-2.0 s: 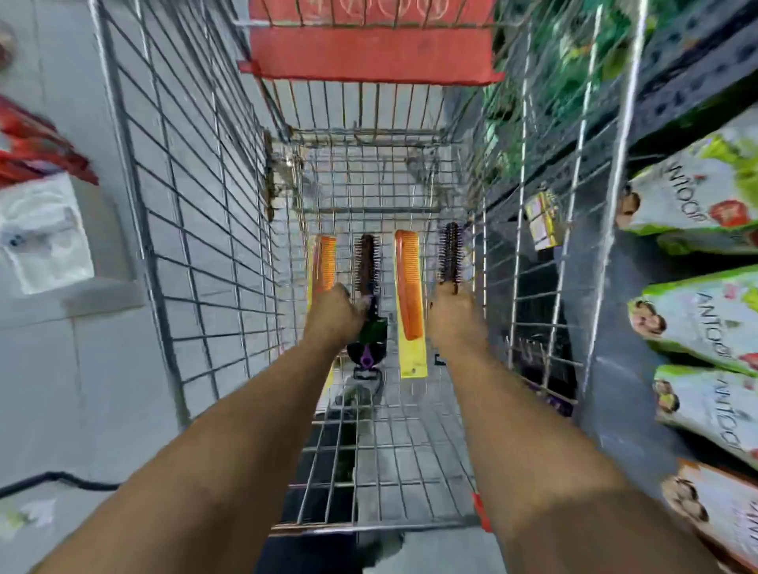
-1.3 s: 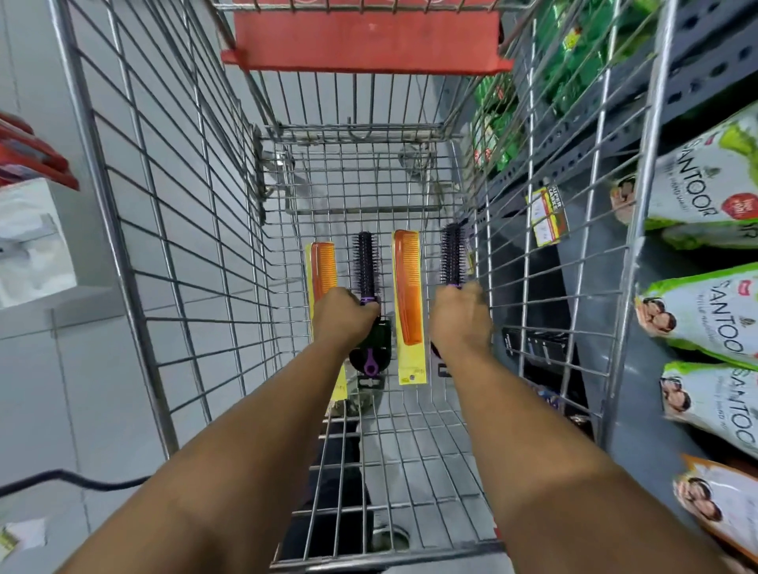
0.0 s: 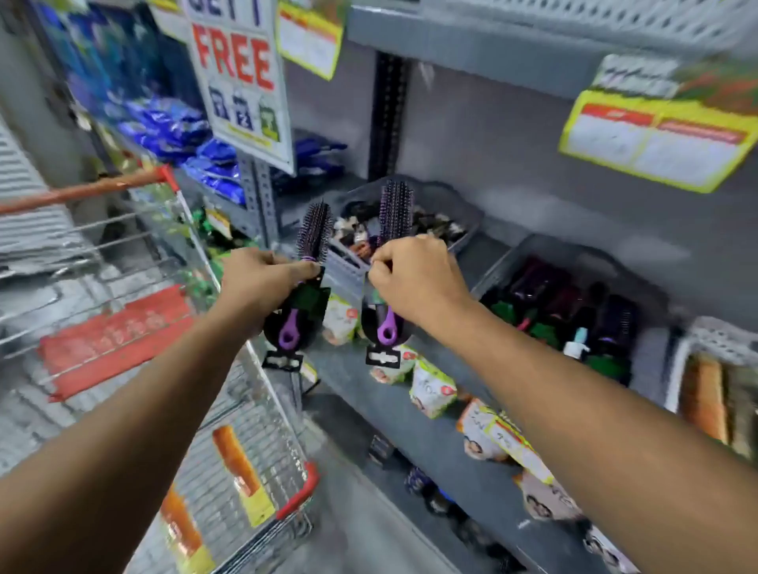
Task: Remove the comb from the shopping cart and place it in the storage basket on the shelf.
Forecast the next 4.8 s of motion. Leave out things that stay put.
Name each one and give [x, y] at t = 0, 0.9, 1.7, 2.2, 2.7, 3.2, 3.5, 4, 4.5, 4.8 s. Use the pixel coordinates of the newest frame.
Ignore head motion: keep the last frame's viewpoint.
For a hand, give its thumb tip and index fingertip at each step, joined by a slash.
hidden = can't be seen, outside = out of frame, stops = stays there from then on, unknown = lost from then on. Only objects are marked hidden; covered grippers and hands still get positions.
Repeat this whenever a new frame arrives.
black round hairbrush with purple handle: [303, 282] [508, 268] [527, 302] [529, 304] [534, 295] [546, 302] [542, 308] [547, 308] hidden hidden
black round hairbrush with purple handle: [392, 266] [564, 283] [568, 323] [569, 325] [574, 321] [575, 326] [575, 329] [579, 330] hidden hidden
left hand: [318, 267]/[299, 278] [530, 262]/[500, 263] [535, 299]/[521, 295] [539, 306]/[520, 301] [544, 309]/[516, 303] [547, 312]/[531, 312] [534, 308]/[522, 309] [532, 309]/[524, 305] [408, 258]/[400, 224] [212, 296]/[196, 254]
right hand: [376, 260]/[372, 265] [555, 278]/[543, 283] [571, 327]/[560, 323] [576, 330]/[562, 330] [563, 326]/[561, 312] [574, 341]/[559, 336] [572, 345]/[559, 338] [576, 347]/[563, 340] [499, 271]/[493, 245] [335, 279]/[329, 250]

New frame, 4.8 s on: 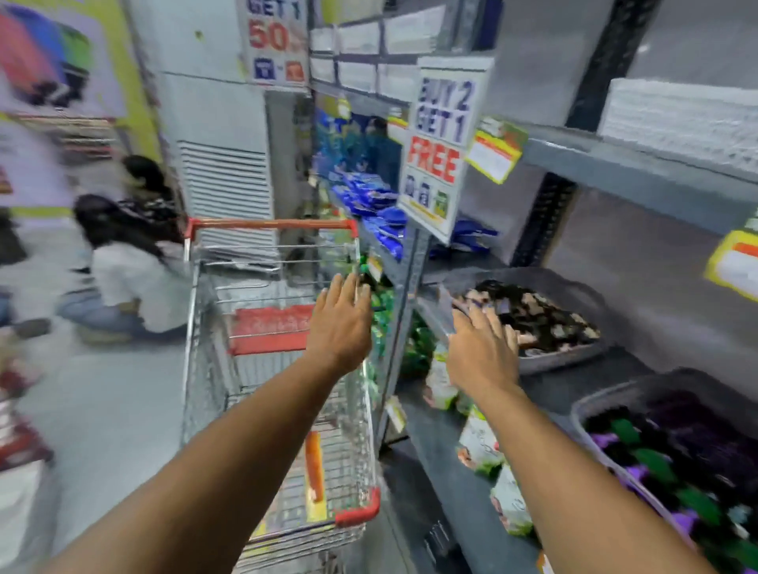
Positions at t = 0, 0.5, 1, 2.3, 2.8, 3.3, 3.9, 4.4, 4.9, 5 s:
orange comb on yellow card: [262, 521] [262, 521] [262, 521] [264, 514] [266, 497] [267, 439] [352, 370] [544, 428] outside outside
orange comb on yellow card: [315, 473] [315, 473] [315, 473] [314, 473] [321, 456] [318, 405] [414, 358] [682, 462] outside outside
left hand: [362, 313]/[363, 281] [253, 360]/[243, 338] [237, 444]/[220, 435] [256, 488]/[247, 488] [266, 461]/[255, 460] [265, 415]/[264, 415] [359, 346]/[361, 346] [585, 403]/[586, 406] outside outside
right hand: [456, 333]/[458, 309] [324, 367]/[323, 334] [310, 425]/[314, 408] [313, 477]/[329, 469] [319, 451]/[322, 454] [314, 402]/[312, 403] [409, 350]/[404, 352] [680, 447]/[661, 444] outside outside

